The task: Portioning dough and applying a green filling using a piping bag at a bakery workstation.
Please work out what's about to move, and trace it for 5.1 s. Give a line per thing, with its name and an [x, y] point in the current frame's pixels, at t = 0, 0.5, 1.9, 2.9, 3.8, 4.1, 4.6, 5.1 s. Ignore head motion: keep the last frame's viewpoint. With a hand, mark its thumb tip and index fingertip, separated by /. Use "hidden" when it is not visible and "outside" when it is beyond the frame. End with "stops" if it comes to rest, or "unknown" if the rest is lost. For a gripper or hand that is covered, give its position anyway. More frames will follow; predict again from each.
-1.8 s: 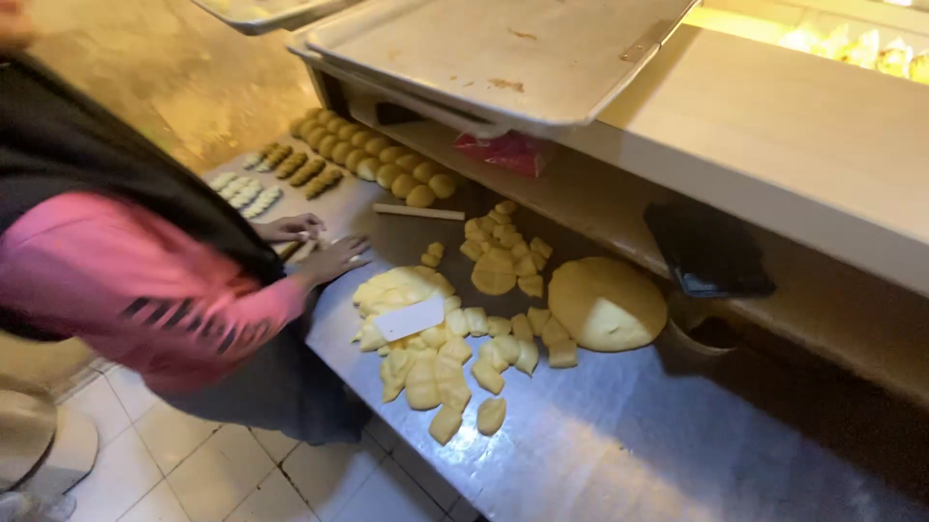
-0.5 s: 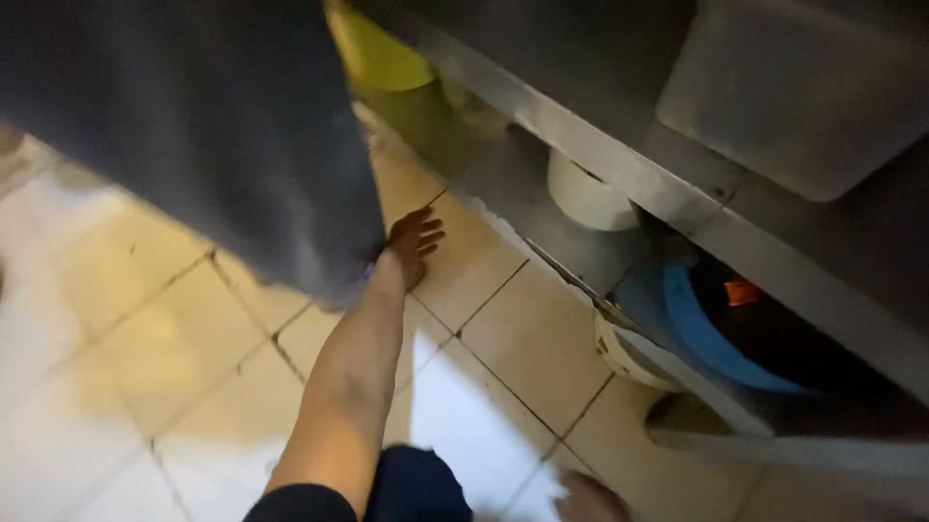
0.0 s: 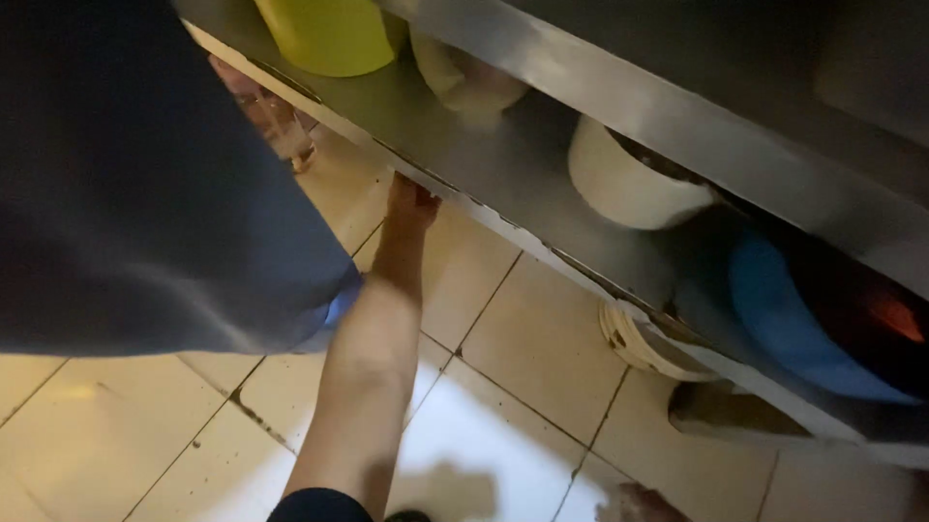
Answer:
clear plastic bag of green filling: hidden hidden [416, 272] [511, 224] [472, 278] [533, 95] hidden hidden
plastic container with red lid: hidden [407, 205] [468, 202] [515, 184] hidden hidden hidden hidden
left hand: [405, 162]/[420, 156] [410, 206]/[429, 203] [431, 269]/[428, 249] [514, 201]/[516, 201] [475, 311]/[454, 251] [582, 168]/[505, 75] unknown

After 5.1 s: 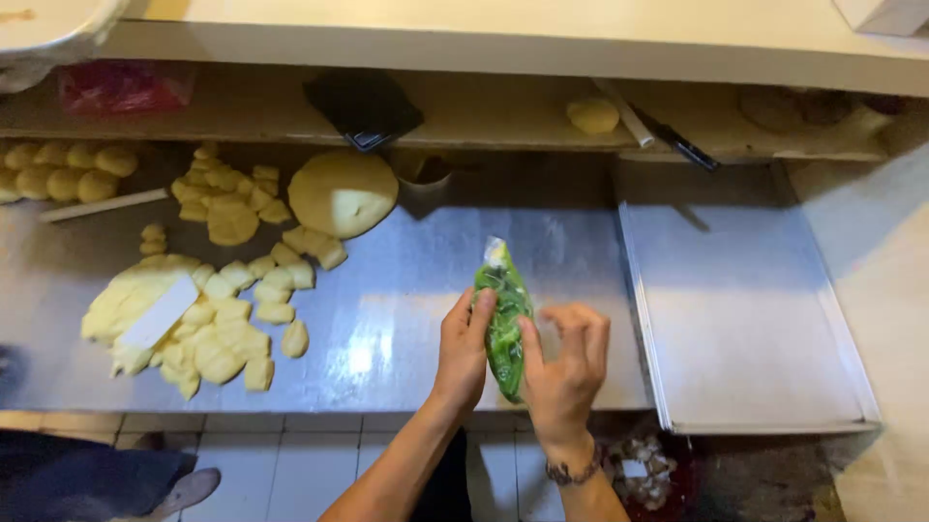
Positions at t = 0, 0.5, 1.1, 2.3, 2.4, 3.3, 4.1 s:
clear plastic bag of green filling: [504, 319] [506, 298] [557, 321] [511, 258] [514, 248] [512, 275] [520, 239]
left hand: [491, 302]/[510, 298] [473, 259]/[507, 262] [537, 289]/[535, 279] [488, 236]/[511, 248] [487, 233]/[515, 242] [440, 255]/[505, 240] [471, 260]/[493, 237]
right hand: [522, 326]/[549, 313] [495, 299]/[508, 283] [572, 318]/[563, 294] [551, 290]/[553, 285] [554, 290]/[553, 282] [551, 303]/[543, 296] [557, 286]/[554, 297]

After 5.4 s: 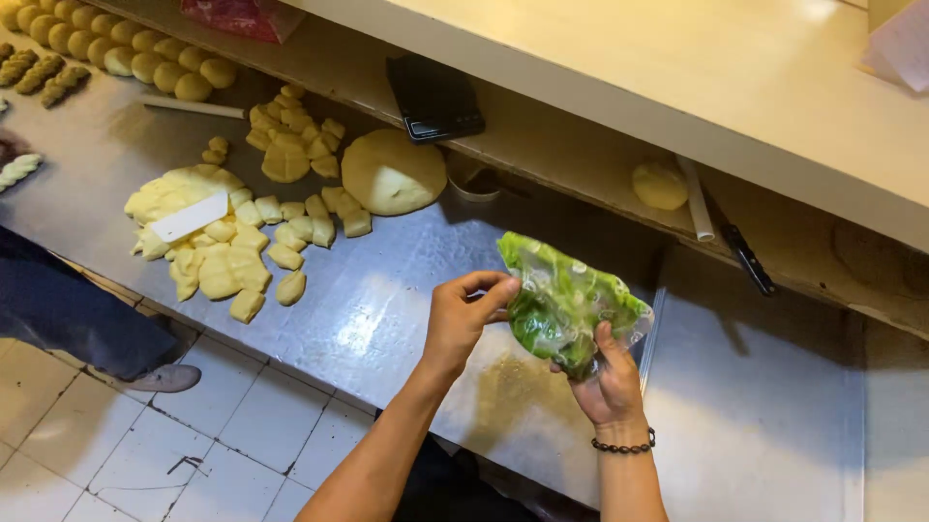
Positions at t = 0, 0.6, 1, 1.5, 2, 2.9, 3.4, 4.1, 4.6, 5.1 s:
clear plastic bag of green filling: [570, 304] [574, 305] [559, 306] [575, 310] [554, 326] [514, 331] [496, 328] [502, 338] [513, 328] [484, 363]
left hand: [511, 285]/[516, 284] [495, 278]/[496, 285] [486, 276]/[489, 280] [477, 287]/[477, 287] [490, 305]/[501, 311] [500, 324]/[494, 299] [505, 327]/[511, 321] [495, 317]/[505, 320] [496, 332]/[505, 335] [488, 340]/[488, 320]
right hand: [609, 321]/[584, 299] [623, 321]/[602, 300] [610, 323]/[594, 306] [627, 323]/[613, 309] [593, 338]/[575, 335] [538, 354]/[526, 349] [512, 338]/[516, 318] [523, 329]/[513, 331] [523, 337]/[516, 317] [497, 329]/[502, 324]

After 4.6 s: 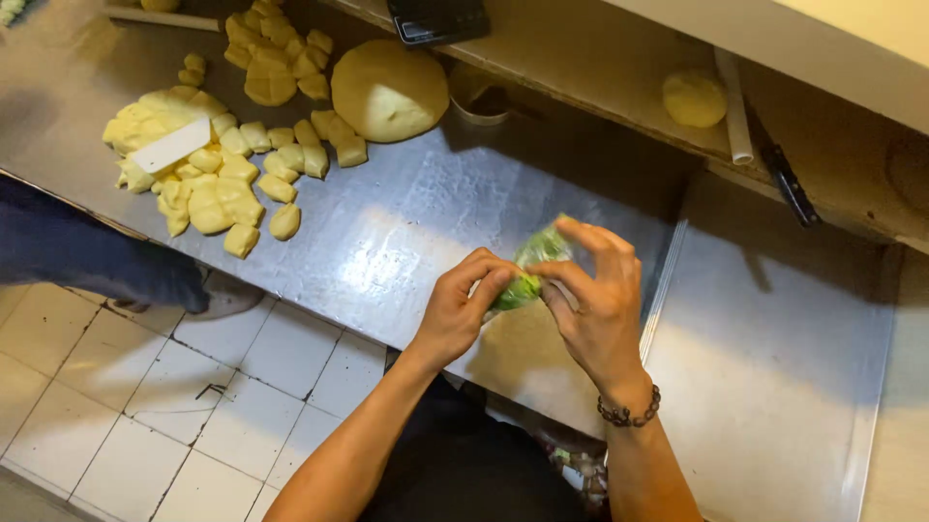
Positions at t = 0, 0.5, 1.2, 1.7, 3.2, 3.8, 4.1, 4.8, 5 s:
clear plastic bag of green filling: [530, 271] [497, 307] [507, 248] [507, 248] [520, 260] [511, 251] [508, 277] [507, 287] [505, 287]
white plastic dough scraper: [170, 145] [170, 145] [237, 154] [448, 255] [608, 311] [585, 308] [571, 317] [511, 318] [511, 309]
left hand: [510, 277]/[520, 280] [501, 284]/[501, 262] [244, 193]/[232, 170] [395, 263]/[403, 249] [497, 336]/[506, 327] [497, 342]/[498, 313] [505, 377]/[508, 346] stops
right hand: [540, 283]/[534, 261] [511, 274]/[517, 268] [540, 300]/[544, 276] [471, 290]/[495, 250] [537, 255]/[536, 272] [567, 308]/[618, 285] [566, 313]/[579, 303] [516, 321]/[519, 320] [517, 316]/[523, 311]

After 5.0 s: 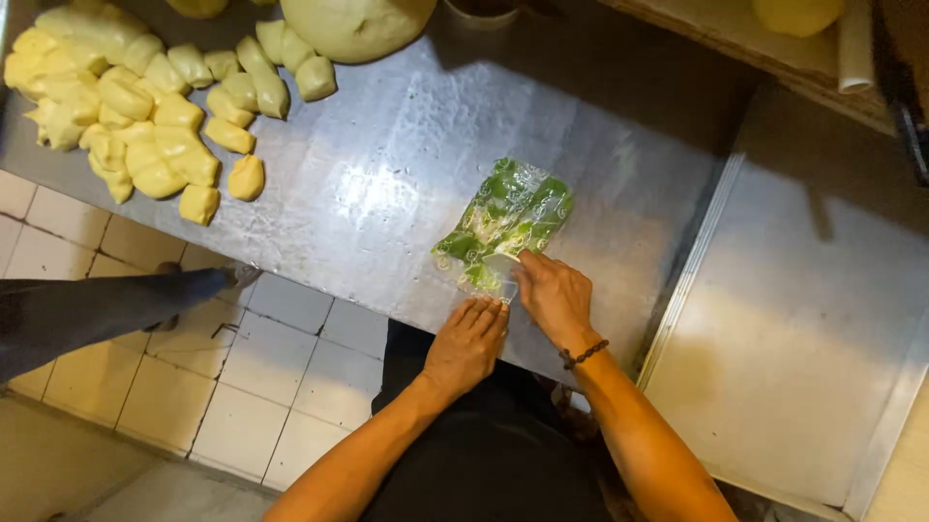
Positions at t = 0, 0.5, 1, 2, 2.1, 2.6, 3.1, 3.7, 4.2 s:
clear plastic bag of green filling: [504, 229] [510, 223] [509, 227] [510, 243] [514, 247] [535, 237] [541, 225] [537, 230] [546, 214]
white plastic dough scraper: [511, 258] [490, 268] [493, 257] [459, 303] [452, 306] [385, 297] [521, 290] [572, 248] [475, 274]
left hand: [502, 331]/[502, 305] [488, 322]/[486, 298] [481, 320]/[482, 296] [493, 373]/[494, 346] [494, 382]/[502, 345] [552, 372]/[550, 310] [522, 345]/[519, 322] [525, 324]/[532, 295] [535, 352]/[553, 321]
right hand: [518, 270]/[524, 265] [494, 283]/[499, 277] [496, 269]/[505, 263] [458, 316]/[441, 293] [450, 315]/[434, 292] [383, 307]/[368, 293] [534, 307]/[527, 275] [592, 260]/[590, 248] [498, 295]/[489, 273]

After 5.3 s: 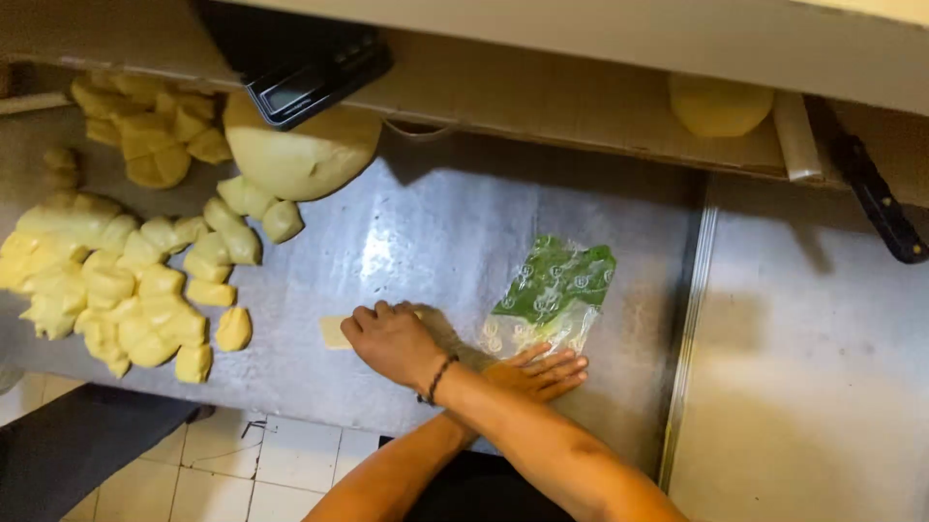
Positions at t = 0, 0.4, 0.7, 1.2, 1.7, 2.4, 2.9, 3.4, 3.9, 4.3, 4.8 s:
clear plastic bag of green filling: [552, 297] [543, 302] [534, 337] [530, 338] [535, 330] [530, 329] [504, 333] [523, 328] [524, 323] [502, 358] [494, 372]
white plastic dough scraper: [345, 331] [501, 354] [492, 413] [497, 399] [471, 359] [530, 394] [523, 345] [484, 400] [477, 353] [558, 313] [605, 316]
left hand: [554, 409]/[582, 374] [543, 458]/[525, 389] [557, 497]/[540, 444] [558, 492]/[582, 417] [560, 492]/[585, 414] [570, 492]/[561, 439] [560, 489]/[567, 416] [577, 436]/[589, 390] [572, 489]/[578, 409] [565, 487]/[572, 420] [470, 343]/[456, 289]
right hand: [367, 340]/[365, 331] [517, 375]/[505, 350] [513, 424]/[504, 407] [495, 416]/[494, 403] [478, 365]/[478, 357] [546, 416]/[538, 396] [532, 353]/[525, 343] [482, 420]/[481, 403] [484, 356]/[479, 350] [571, 339]/[571, 322] [512, 355]/[540, 318]

